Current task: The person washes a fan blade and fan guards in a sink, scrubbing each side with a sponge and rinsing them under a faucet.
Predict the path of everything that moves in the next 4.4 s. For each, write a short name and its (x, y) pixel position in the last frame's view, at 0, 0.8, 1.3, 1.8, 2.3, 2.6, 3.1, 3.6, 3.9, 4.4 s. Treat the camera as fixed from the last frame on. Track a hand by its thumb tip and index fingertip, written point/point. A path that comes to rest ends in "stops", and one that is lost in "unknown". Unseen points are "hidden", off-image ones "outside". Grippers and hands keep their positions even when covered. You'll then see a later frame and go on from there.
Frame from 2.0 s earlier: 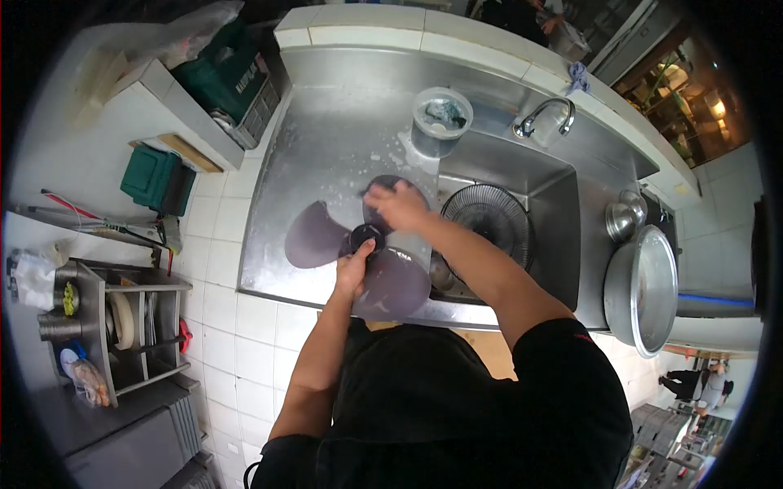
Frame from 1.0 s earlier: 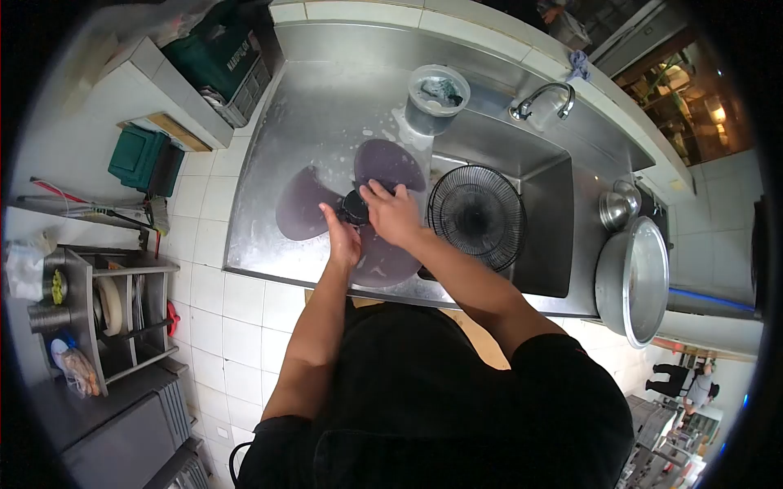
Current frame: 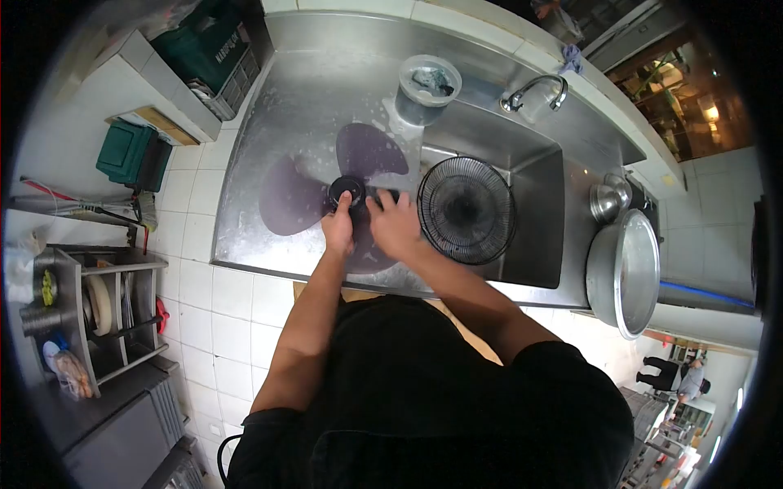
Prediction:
purple three-blade fan propeller: (346, 193) (344, 193) (342, 192) (339, 188) (336, 186) (336, 186) (331, 180) (322, 140) (339, 166) (325, 172)
dark scouring sponge: (387, 197) (400, 204) (398, 243) (393, 243) (389, 242) (419, 195) (423, 167) (363, 177) (360, 197) (370, 233)
left hand: (347, 189)/(351, 198) (349, 192)/(350, 203) (344, 184)/(351, 195) (342, 182)/(348, 195) (340, 180)/(347, 188) (340, 180)/(345, 187) (327, 173)/(336, 170) (300, 143)/(351, 133) (339, 182)/(360, 173) (340, 186)/(343, 173)
right hand: (377, 216)/(371, 195) (395, 227)/(391, 209) (393, 258)/(382, 242) (387, 259)/(375, 246) (389, 256)/(376, 245) (420, 208)/(419, 187) (432, 170)/(433, 158) (374, 199)/(374, 163) (368, 223)/(364, 197) (372, 252)/(362, 230)

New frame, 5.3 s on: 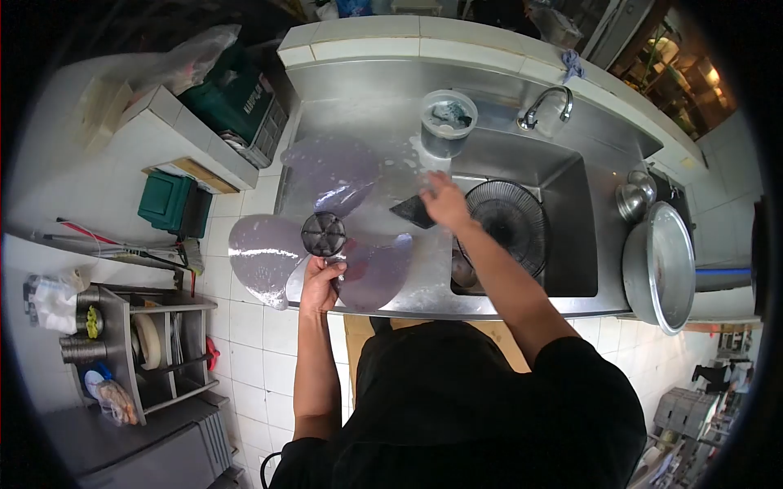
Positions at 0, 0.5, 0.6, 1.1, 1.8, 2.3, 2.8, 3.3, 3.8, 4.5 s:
purple three-blade fan propeller: (323, 235) (461, 219) (488, 221) (526, 204) (526, 212) (555, 195) (549, 208) (534, 222) (501, 190) (533, 187)
left hand: (346, 264)/(342, 239) (468, 233)/(462, 225) (493, 231)/(488, 225) (531, 206)/(513, 193) (522, 206)/(508, 189) (540, 207)/(537, 197) (548, 172)/(540, 182) (522, 172)/(517, 173) (501, 152)/(497, 151) (557, 204)/(555, 176)
right hand: (421, 188)/(430, 170) (526, 126)/(540, 121) (510, 135)/(511, 127) (543, 128)/(535, 129) (537, 155)/(527, 138) (583, 174)/(584, 173) (569, 232)/(567, 219) (555, 146)/(547, 142) (541, 131)/(535, 133) (529, 162)/(524, 163)

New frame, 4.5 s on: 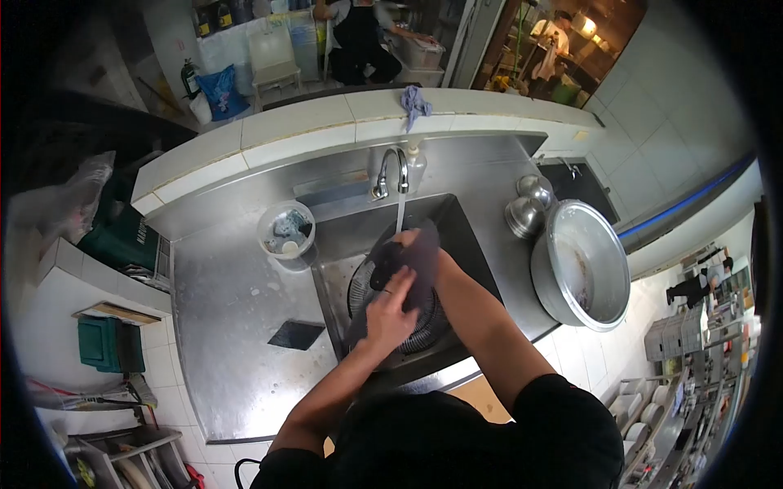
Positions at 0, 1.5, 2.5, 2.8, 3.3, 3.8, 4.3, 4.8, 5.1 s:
purple three-blade fan propeller: (394, 274) (401, 240) (403, 261) (390, 254) (363, 273) (317, 292) (198, 381) (172, 349) (194, 307)
left hand: (416, 295)/(405, 266) (401, 234)/(401, 226) (390, 240)/(388, 247) (376, 243)/(373, 250) (347, 260)/(349, 286) (292, 294)/(304, 313) (183, 404)/(183, 395) (159, 365)/(162, 357) (182, 318)/(186, 314)
right hand: (390, 239)/(386, 240) (402, 235)/(395, 223) (439, 313)/(423, 302) (431, 318)/(423, 297) (402, 236)/(408, 233) (384, 198)/(375, 201) (380, 176)/(368, 194) (410, 292)/(406, 288) (441, 324)/(439, 314)

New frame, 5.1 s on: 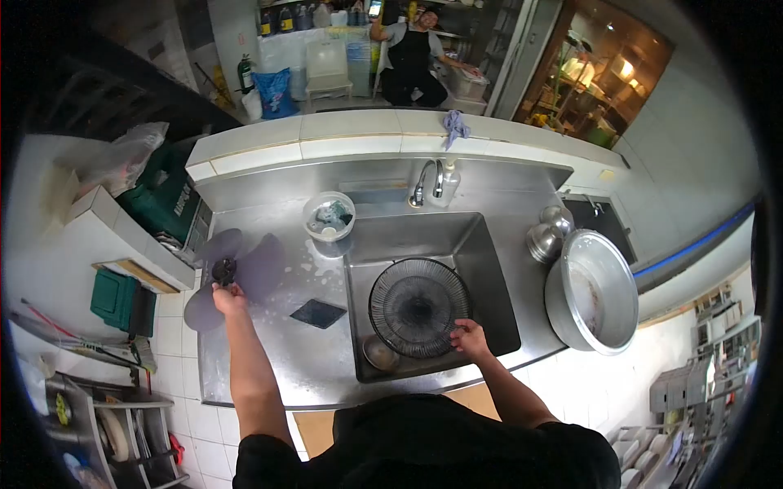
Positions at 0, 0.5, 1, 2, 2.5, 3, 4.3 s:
purple three-blade fan propeller: (225, 273) (247, 265) stops
dark scouring sponge: (318, 314) (326, 313) (363, 314) (396, 228) (383, 222) hidden (324, 365)
black wire fan guard with solid center cap: (420, 308) (420, 308) (420, 308) (416, 312) (415, 297) (337, 343) (332, 330)
left hand: (211, 279)/(217, 277) (326, 319)/(313, 298) (350, 309)/(356, 321) (384, 326)/(370, 328) (392, 315)/(392, 324) (302, 403)/(300, 390) (299, 389)/(308, 390)
right hand: (454, 328)/(454, 319) (412, 353)/(411, 344) (358, 319)/(364, 306) (408, 231)/(403, 215) (384, 224)/(384, 213) (329, 221)/(322, 216) (348, 371)/(323, 375)

